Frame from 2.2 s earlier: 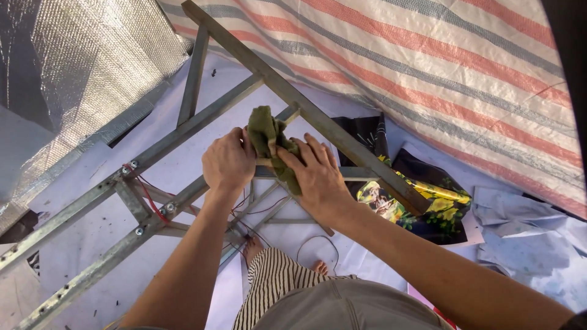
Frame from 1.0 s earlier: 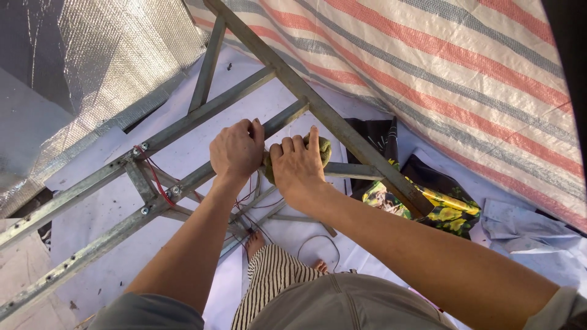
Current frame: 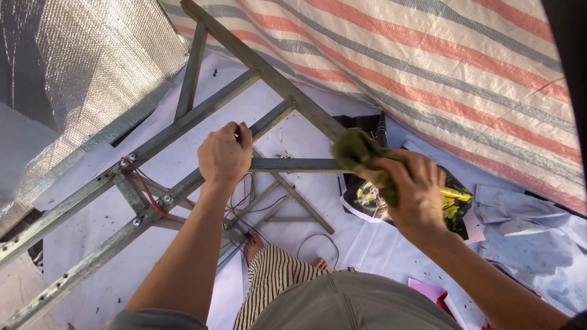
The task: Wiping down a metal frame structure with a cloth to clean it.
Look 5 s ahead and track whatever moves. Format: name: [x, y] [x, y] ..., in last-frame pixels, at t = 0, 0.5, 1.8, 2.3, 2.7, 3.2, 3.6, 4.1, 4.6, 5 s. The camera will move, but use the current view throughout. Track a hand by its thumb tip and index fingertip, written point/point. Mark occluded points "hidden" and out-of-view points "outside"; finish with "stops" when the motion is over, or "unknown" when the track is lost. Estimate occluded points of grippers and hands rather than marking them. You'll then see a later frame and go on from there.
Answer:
green camouflage cloth: [369, 161] [364, 137] [319, 120] [304, 111] [307, 104] [263, 77] [268, 79] [275, 80] [316, 110] [379, 167]
left hand: [237, 127]/[240, 142] [239, 126]/[238, 144] [263, 131]/[251, 164] [272, 130]/[257, 107] [269, 113]/[252, 119] [267, 134]/[262, 137] [257, 129]/[260, 137] [257, 128]/[262, 131] [266, 127]/[260, 127] [265, 128]/[256, 127]
right hand: [382, 192]/[376, 163] [361, 156]/[370, 121] [310, 111]/[322, 91] [303, 114]/[313, 92] [312, 112]/[315, 90] [258, 87]/[279, 55] [261, 89]/[276, 56] [260, 76]/[282, 71] [310, 115]/[323, 113] [378, 172]/[381, 166]

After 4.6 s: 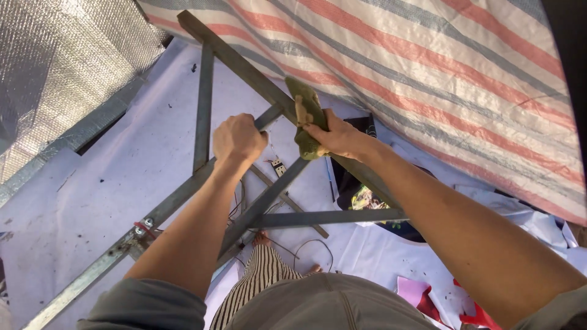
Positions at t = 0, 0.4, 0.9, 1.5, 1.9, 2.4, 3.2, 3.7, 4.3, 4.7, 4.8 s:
green camouflage cloth: [309, 119] [372, 178] [426, 220] [327, 140] [286, 105] [209, 41] [198, 117] [195, 44] [217, 62] [212, 99] [219, 98]
left hand: [257, 135]/[250, 134] [257, 136]/[246, 134] [253, 135]/[245, 135] [264, 141]/[251, 140] [260, 141]/[255, 142] [261, 148]/[261, 150] [263, 144]/[265, 150] [261, 142]/[263, 144] [196, 71]/[207, 58] [189, 77]/[133, 57] [191, 74]/[170, 66]
right hand: [304, 125]/[316, 121] [372, 184]/[373, 176] [427, 220]/[430, 201] [323, 142]/[330, 124] [280, 100]/[289, 89] [223, 61]/[219, 29] [211, 107]/[180, 92] [192, 27]/outside [214, 53]/[223, 63] [284, 102]/[301, 89] [282, 102]/[297, 98]

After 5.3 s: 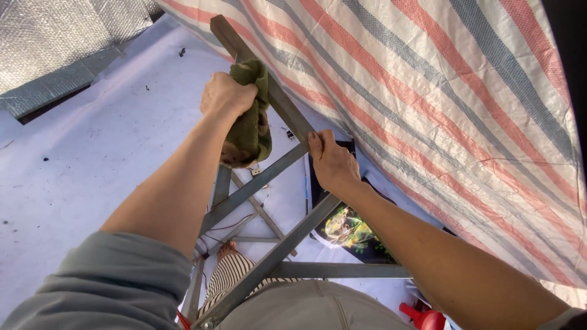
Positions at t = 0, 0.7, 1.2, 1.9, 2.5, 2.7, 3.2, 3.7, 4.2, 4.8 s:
green camouflage cloth: [247, 115] [241, 127] [234, 153] [239, 107] [233, 127] [232, 134] [227, 142] [222, 138] [144, 205] [159, 212]
left hand: [242, 85]/[238, 95] [243, 107]/[218, 91] [239, 142]/[211, 125] [243, 93]/[217, 77] [238, 123]/[209, 109] [231, 131]/[199, 113] [232, 138]/[203, 127] [211, 135]/[193, 126] [150, 204]/[119, 187] [180, 206]/[150, 196]
right hand: [314, 131]/[317, 142] [313, 127]/[317, 144] [310, 129]/[316, 147] [308, 127]/[317, 144] [306, 125]/[314, 142] [305, 125]/[312, 138] [307, 129]/[313, 139] [306, 129]/[314, 137] [305, 130]/[311, 139] [257, 214]/[256, 190]

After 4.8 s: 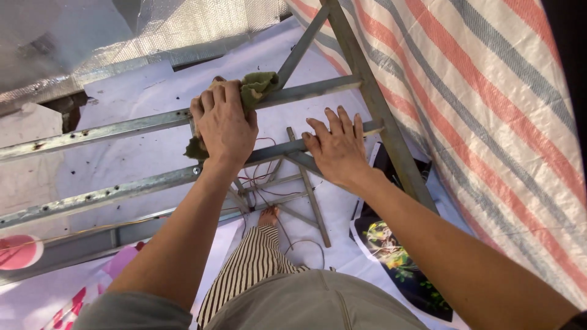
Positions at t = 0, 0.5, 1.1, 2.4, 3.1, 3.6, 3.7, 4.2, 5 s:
green camouflage cloth: [236, 105] [227, 100] [234, 100] [262, 157] [147, 125] [134, 170] [74, 182] [171, 168] [166, 163]
left hand: [250, 111]/[236, 88] [245, 102]/[230, 84] [253, 108]/[235, 89] [266, 153]/[270, 130] [172, 116]/[172, 84] [155, 174]/[172, 155] [110, 180]/[123, 162] [187, 175]/[194, 149] [177, 174]/[186, 143]
right hand: [305, 135]/[310, 123] [302, 160]/[312, 129] [308, 162]/[317, 130] [277, 104]/[282, 108] [282, 95]/[281, 112] [284, 95]/[280, 114] [285, 96]/[281, 114] [286, 98]/[279, 114] [289, 99]/[283, 117]

